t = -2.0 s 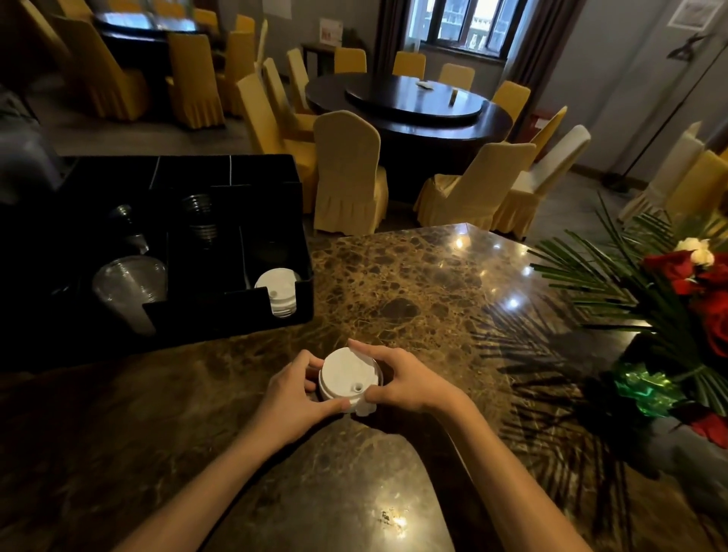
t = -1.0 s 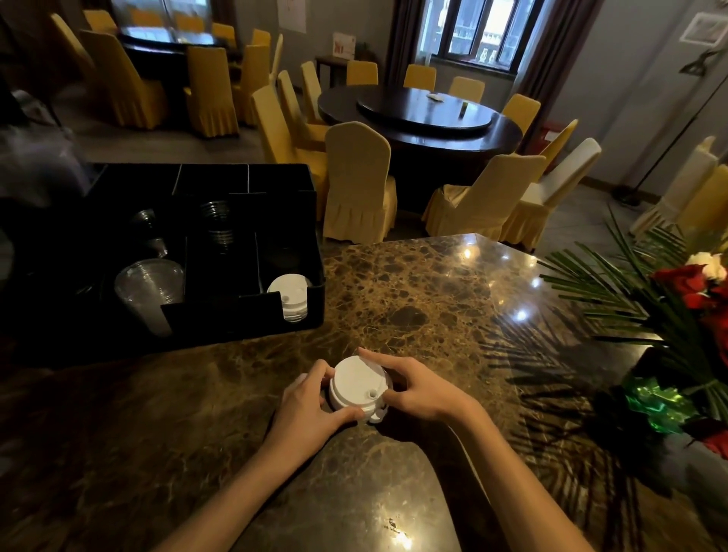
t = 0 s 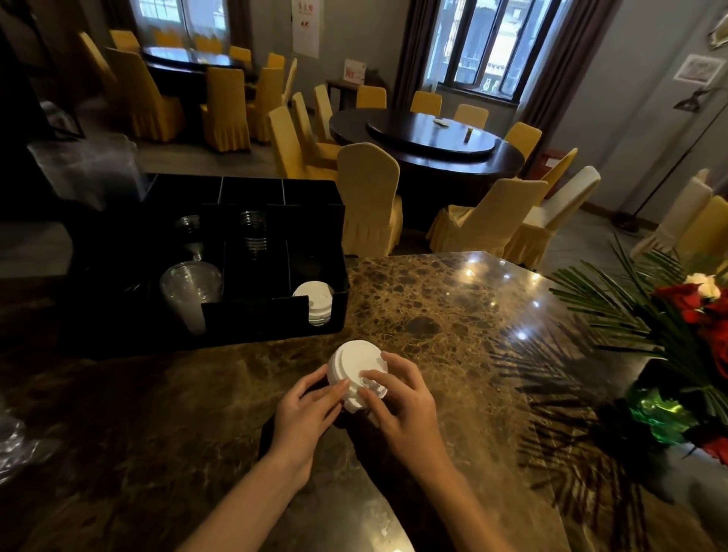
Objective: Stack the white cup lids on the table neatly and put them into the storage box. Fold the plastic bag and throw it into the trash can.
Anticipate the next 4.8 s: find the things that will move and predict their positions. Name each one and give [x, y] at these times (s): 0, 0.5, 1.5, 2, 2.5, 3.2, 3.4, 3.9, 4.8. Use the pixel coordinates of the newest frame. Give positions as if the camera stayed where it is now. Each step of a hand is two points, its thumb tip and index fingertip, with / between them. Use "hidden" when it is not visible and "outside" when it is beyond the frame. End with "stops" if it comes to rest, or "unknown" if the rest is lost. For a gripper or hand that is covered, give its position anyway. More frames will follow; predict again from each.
stack of white cup lids: [358, 369] [340, 286] [314, 277] [311, 287] stops
clear plastic bag: [11, 446] [11, 446] [11, 446] [11, 446] [11, 446] [11, 446] [11, 446] outside outside
left hand: [348, 386]/[332, 364] [286, 313]/[321, 313] [270, 319]/[317, 312] [273, 332]/[319, 325] [280, 328]/[310, 325] outside/[29, 372] outside outside outside
right hand: [366, 389]/[363, 372] [347, 303]/[346, 288] [316, 282]/[314, 277] [314, 298]/[315, 293] [319, 295]/[315, 277] [153, 354]/[148, 322] [68, 391]/[65, 355] outside outside

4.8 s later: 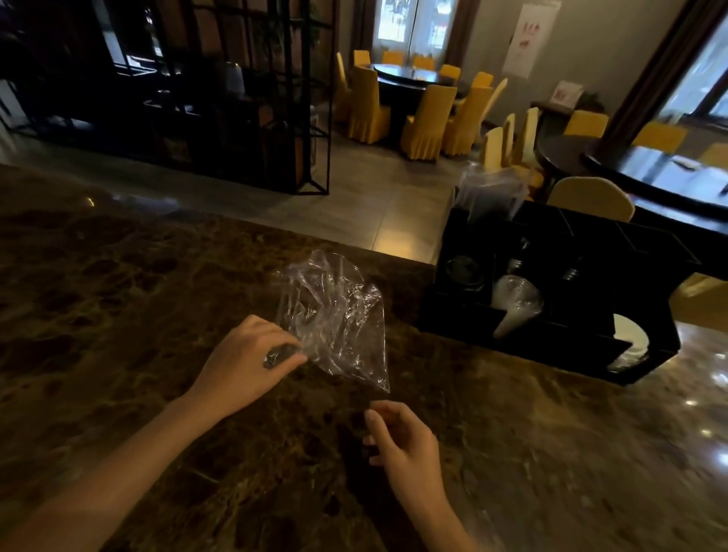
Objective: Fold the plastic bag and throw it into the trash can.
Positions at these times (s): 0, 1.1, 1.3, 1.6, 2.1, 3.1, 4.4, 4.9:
clear plastic bag: [332, 319] [331, 328] [333, 329] [338, 331] [327, 351] [327, 352] [328, 365] [323, 370]
left hand: [304, 361]/[300, 346] [290, 396]/[299, 370] [271, 392]/[283, 368] [249, 390]/[258, 363] [206, 415]/[219, 390] [276, 294]/[290, 262] [256, 301]/[263, 292] [237, 295]/[244, 288]
right hand: [370, 413]/[369, 407] [392, 389]/[390, 383] [403, 389]/[406, 377] [425, 388]/[433, 372] [448, 406]/[457, 381] [421, 299]/[413, 283] [431, 304]/[431, 296] [438, 306]/[442, 294]

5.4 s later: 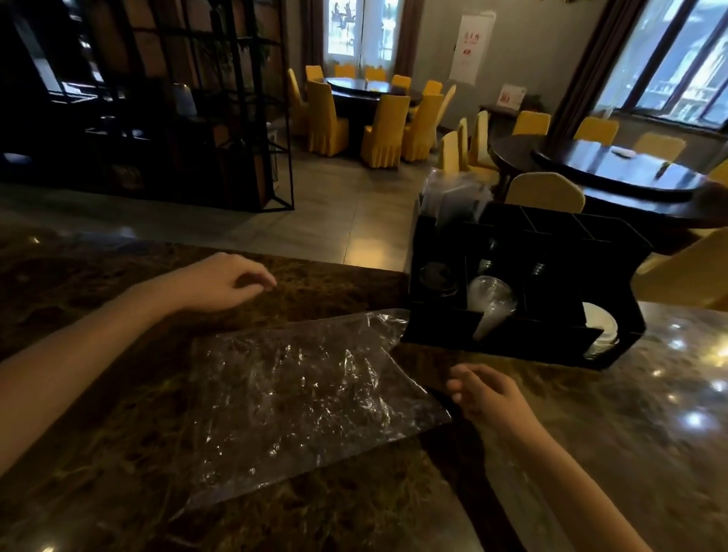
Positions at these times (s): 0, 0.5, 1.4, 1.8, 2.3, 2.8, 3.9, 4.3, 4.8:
clear plastic bag: [307, 398] [309, 396] [306, 411] [283, 420] [292, 419] [304, 420] [319, 430] [308, 415] [312, 417]
left hand: [261, 291]/[280, 285] [394, 307]/[394, 311] [376, 298]/[374, 303] [348, 351]/[334, 332] [286, 402]/[262, 374] [241, 403]/[220, 378] [253, 396]/[231, 368] [241, 366]/[231, 350] [223, 380]/[227, 366]
right hand: [459, 369]/[449, 371] [453, 398]/[443, 402] [441, 431]/[434, 447] [413, 397]/[418, 380] [342, 392]/[342, 361] [349, 401]/[352, 368] [387, 374]/[399, 366] [379, 362]/[377, 365] [392, 360]/[387, 357]

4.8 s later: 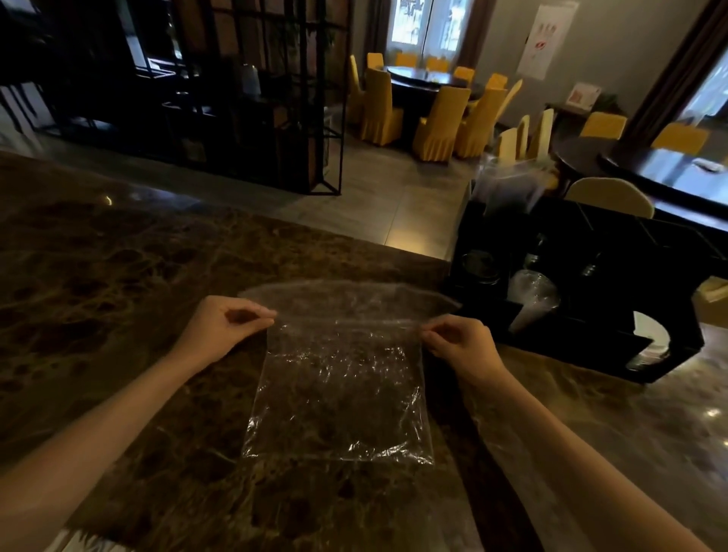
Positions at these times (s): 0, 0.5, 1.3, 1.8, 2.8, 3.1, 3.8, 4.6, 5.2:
clear plastic bag: [344, 376] [338, 411] [348, 419] [343, 410] [351, 418] [349, 421] [349, 430] [365, 412] [378, 413]
left hand: [271, 326]/[275, 316] [258, 382]/[272, 366] [335, 373]/[336, 344] [348, 394]/[332, 354] [326, 396]/[311, 361] [357, 368]/[353, 333] [347, 367]/[347, 368] [325, 384]/[326, 362] [332, 386]/[337, 380]
right hand: [425, 335]/[422, 332] [427, 384]/[419, 376] [379, 363]/[375, 335] [353, 382]/[353, 347] [452, 374]/[447, 357] [459, 433]/[466, 408] [446, 448]/[487, 425] [418, 407]/[415, 415] [428, 418]/[427, 408]

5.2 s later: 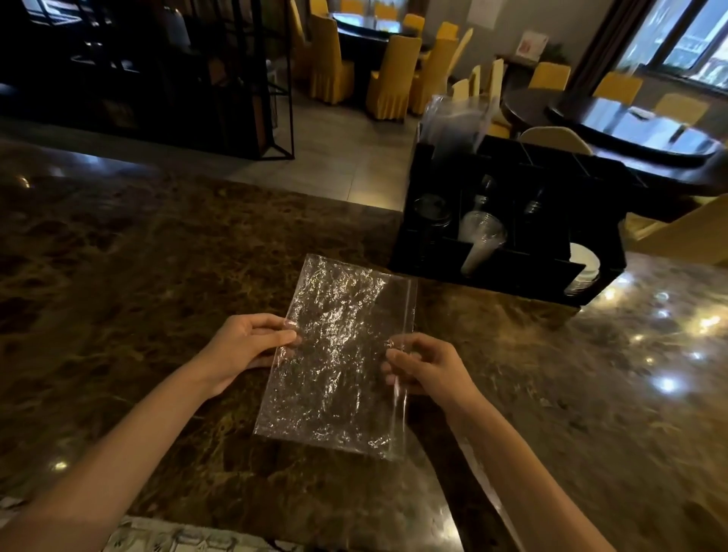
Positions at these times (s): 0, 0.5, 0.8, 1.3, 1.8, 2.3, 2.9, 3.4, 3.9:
clear plastic bag: [340, 355] [338, 385] [342, 386] [342, 394] [347, 389] [344, 388] [357, 389] [373, 414] [384, 447]
left hand: [293, 336]/[298, 330] [281, 339]/[290, 335] [281, 346]/[293, 344] [333, 365]/[334, 331] [334, 382]/[326, 337] [334, 375]/[325, 335] [338, 376]/[326, 337] [366, 372]/[345, 351] [398, 410]/[398, 397]
right hand: [388, 353]/[386, 345] [402, 352]/[389, 350] [409, 356]/[390, 362] [333, 346]/[329, 328] [322, 373]/[340, 337] [356, 378]/[382, 342] [390, 374]/[410, 342] [420, 442]/[436, 417] [430, 470]/[462, 442]

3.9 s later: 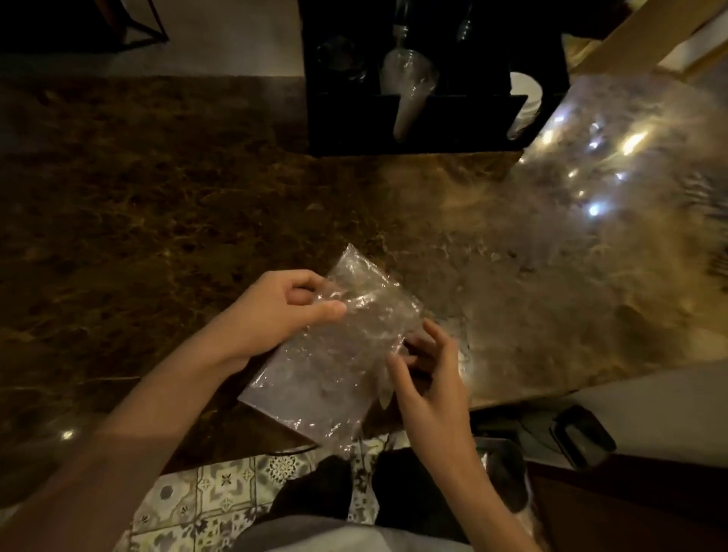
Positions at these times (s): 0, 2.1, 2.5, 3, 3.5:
clear plastic bag: [337, 351] [508, 505] [488, 496] [500, 488] [500, 488]
left hand: [347, 308]/[345, 295] [467, 500]/[471, 500] [449, 496]/[441, 493] [463, 490]/[461, 497] [483, 499]/[483, 501]
right hand: [391, 354]/[419, 318] [501, 521]/[507, 523] [487, 516]/[487, 516] [498, 506]/[491, 515] [528, 515]/[516, 522]

